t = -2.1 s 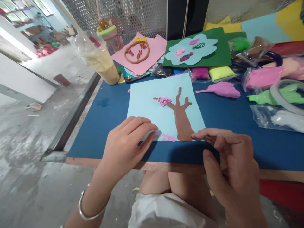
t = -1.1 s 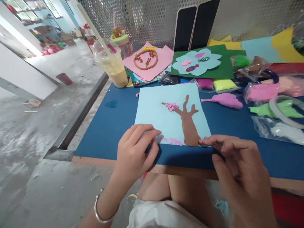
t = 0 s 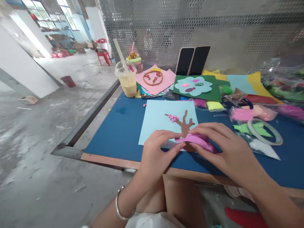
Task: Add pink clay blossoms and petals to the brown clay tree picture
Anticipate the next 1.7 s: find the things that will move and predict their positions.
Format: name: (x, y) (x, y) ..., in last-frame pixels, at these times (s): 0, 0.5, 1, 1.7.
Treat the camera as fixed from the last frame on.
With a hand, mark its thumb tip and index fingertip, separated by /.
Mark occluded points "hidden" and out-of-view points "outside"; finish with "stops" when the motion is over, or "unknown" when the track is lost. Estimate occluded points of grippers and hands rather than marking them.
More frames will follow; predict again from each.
large pink clay lump: (198, 141) (200, 151) (206, 152) (211, 155)
left hand: (184, 144)/(183, 137) (184, 146)/(188, 147) (189, 148)/(190, 151) (195, 157)/(195, 158)
right hand: (193, 143)/(190, 135) (187, 150)/(186, 143) (191, 148)/(188, 148) (193, 155)/(192, 159)

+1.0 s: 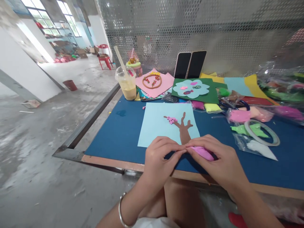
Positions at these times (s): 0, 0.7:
left hand: (186, 149)/(187, 152) (192, 158)/(192, 159)
right hand: (189, 150)/(186, 149) (190, 156)/(190, 160)

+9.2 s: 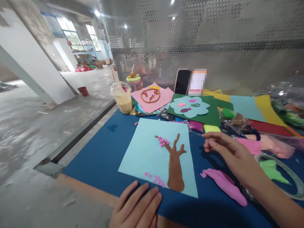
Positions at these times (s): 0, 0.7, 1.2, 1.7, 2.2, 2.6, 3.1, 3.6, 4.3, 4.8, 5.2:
right hand: (207, 140)/(202, 139) (207, 141)/(203, 140) (206, 141)/(201, 140) (205, 141)/(201, 141) (204, 141)/(201, 142) (204, 142)/(202, 142) (205, 143)/(201, 142) stops

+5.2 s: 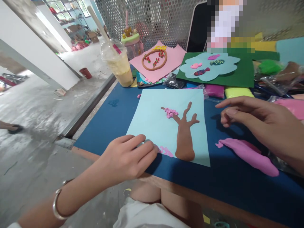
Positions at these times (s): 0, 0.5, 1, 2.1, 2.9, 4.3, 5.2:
large pink clay lump: (249, 155) (249, 155) (249, 155) (231, 162) (207, 178) (241, 139) (224, 116)
left hand: (152, 150)/(155, 151) (155, 152)/(156, 153) (151, 153)/(155, 153) (179, 161)/(193, 165) (177, 156)/(183, 158) (163, 171)/(167, 169) (177, 194)/(181, 188)
right hand: (222, 109)/(216, 110) (223, 110)/(216, 110) (224, 110)/(217, 110) (215, 156)/(205, 150) (192, 154)/(188, 152) (220, 118)/(220, 118) (212, 104)/(213, 104)

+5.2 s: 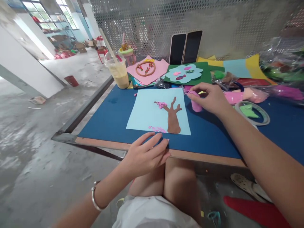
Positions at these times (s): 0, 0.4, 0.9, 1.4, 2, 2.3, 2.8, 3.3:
left hand: (170, 153)/(173, 148) (162, 142)/(166, 140) (165, 143)/(163, 148) (167, 141)/(165, 144) (150, 127)/(150, 129) (148, 128)/(149, 130) stops

